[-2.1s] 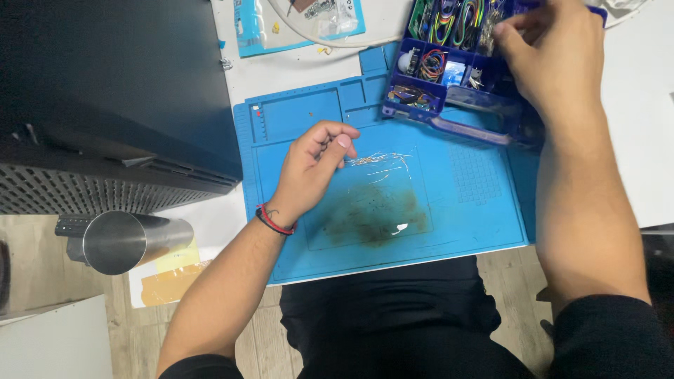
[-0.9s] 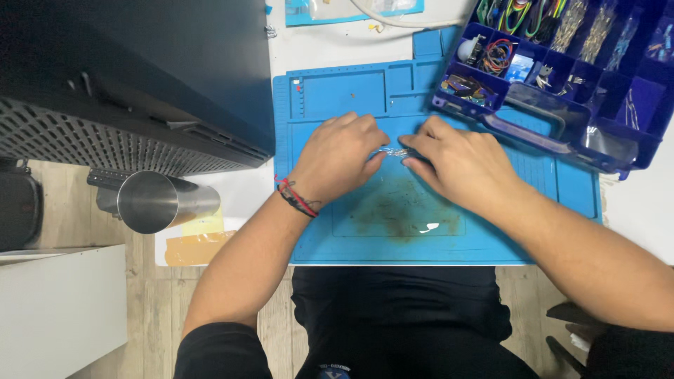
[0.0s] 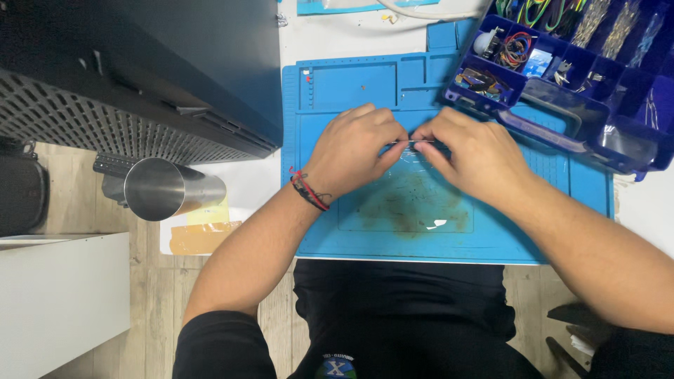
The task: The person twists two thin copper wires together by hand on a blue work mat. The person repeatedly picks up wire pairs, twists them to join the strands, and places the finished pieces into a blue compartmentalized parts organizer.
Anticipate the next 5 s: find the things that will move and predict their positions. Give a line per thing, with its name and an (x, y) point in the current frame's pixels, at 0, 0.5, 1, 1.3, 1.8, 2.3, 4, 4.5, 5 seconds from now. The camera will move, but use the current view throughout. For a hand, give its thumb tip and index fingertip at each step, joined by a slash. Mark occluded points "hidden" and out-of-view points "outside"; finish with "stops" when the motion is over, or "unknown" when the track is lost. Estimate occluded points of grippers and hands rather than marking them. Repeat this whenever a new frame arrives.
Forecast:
thin wire-lead resistor: (411, 141) (412, 141) (428, 132) (423, 132) (419, 131) (419, 132) (434, 127) hidden hidden
left hand: (404, 145)/(393, 144) (406, 147)/(399, 144) (393, 122)/(393, 118) (411, 134)/(412, 130) (412, 134)/(415, 129) (412, 133)/(411, 131) (416, 132)/(416, 131) (418, 136)/(412, 136) (408, 135)/(411, 132)
right hand: (424, 147)/(424, 140) (422, 145)/(425, 139) (432, 135)/(438, 134) (428, 135)/(434, 135) (426, 134)/(427, 131) (427, 131)/(429, 131) (452, 120)/(448, 121) outside unknown

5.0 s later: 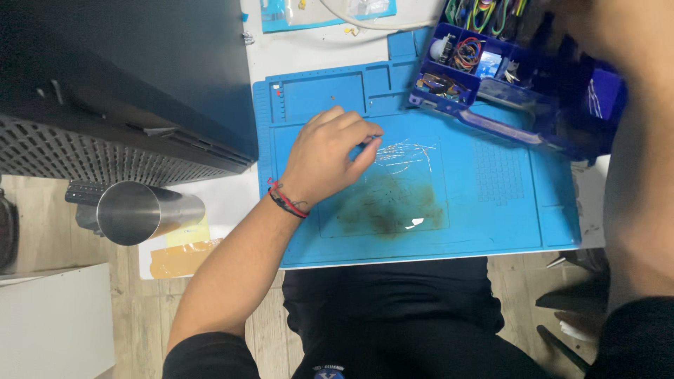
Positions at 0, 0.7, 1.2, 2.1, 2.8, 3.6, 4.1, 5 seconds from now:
thin wire-lead resistor: hidden hidden hidden (389, 146) (390, 142) (392, 138) (393, 144) (427, 110)
left hand: (375, 141)/(378, 138) (369, 159)/(361, 158) (362, 157)/(362, 153) (381, 150)/(378, 147) (383, 145)/(384, 143) (388, 143)/(395, 139) (387, 145)/(394, 141) (381, 139)/(386, 128)

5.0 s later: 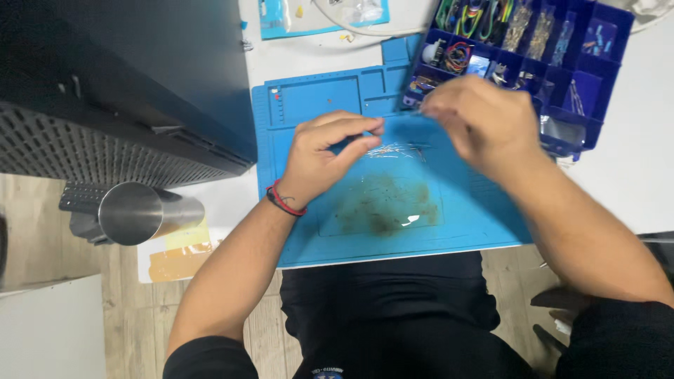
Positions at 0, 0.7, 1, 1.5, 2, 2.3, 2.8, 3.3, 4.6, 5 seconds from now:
left hand: (377, 138)/(382, 128) (383, 148)/(386, 142) (389, 175)/(392, 153) (386, 169)/(382, 157) (392, 153)/(390, 152) (391, 151)/(390, 147) (390, 150)/(388, 149) (389, 149)/(389, 151) (392, 148)/(396, 147) (395, 154)/(400, 153)

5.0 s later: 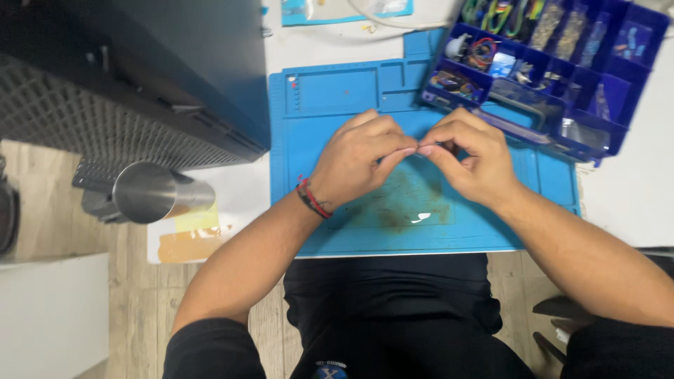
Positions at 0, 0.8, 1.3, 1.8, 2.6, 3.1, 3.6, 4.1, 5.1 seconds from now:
left hand: (412, 149)/(417, 149) (402, 140)/(401, 139) (387, 157)/(385, 148) (388, 154)/(385, 147) (392, 137)/(389, 137) (394, 136)/(396, 133) (397, 136)/(401, 129) (393, 131)/(402, 123) (398, 132)/(402, 122)
right hand: (422, 145)/(423, 145) (552, 23)/(564, 35) (415, 146)/(410, 133) (405, 148)/(415, 148) (406, 139)/(408, 131) (410, 136)/(407, 123) (410, 133)/(410, 116) (413, 126)/(415, 117) (586, 21)/(607, 11)

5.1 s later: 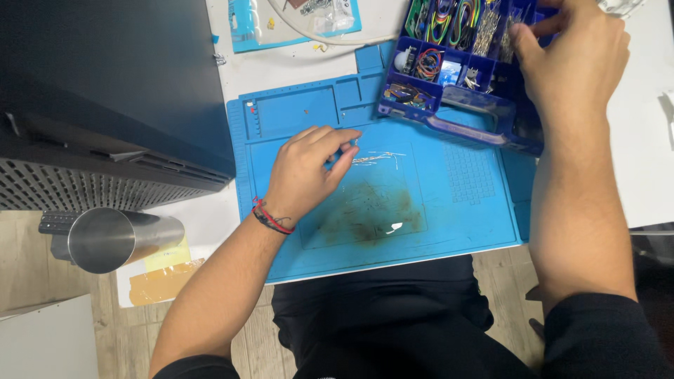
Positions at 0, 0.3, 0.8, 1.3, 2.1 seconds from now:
right hand: (521, 26)/(538, 15) (506, 26)/(520, 28) (370, 145)/(367, 136) (371, 144)/(369, 140) (377, 132)/(379, 128)

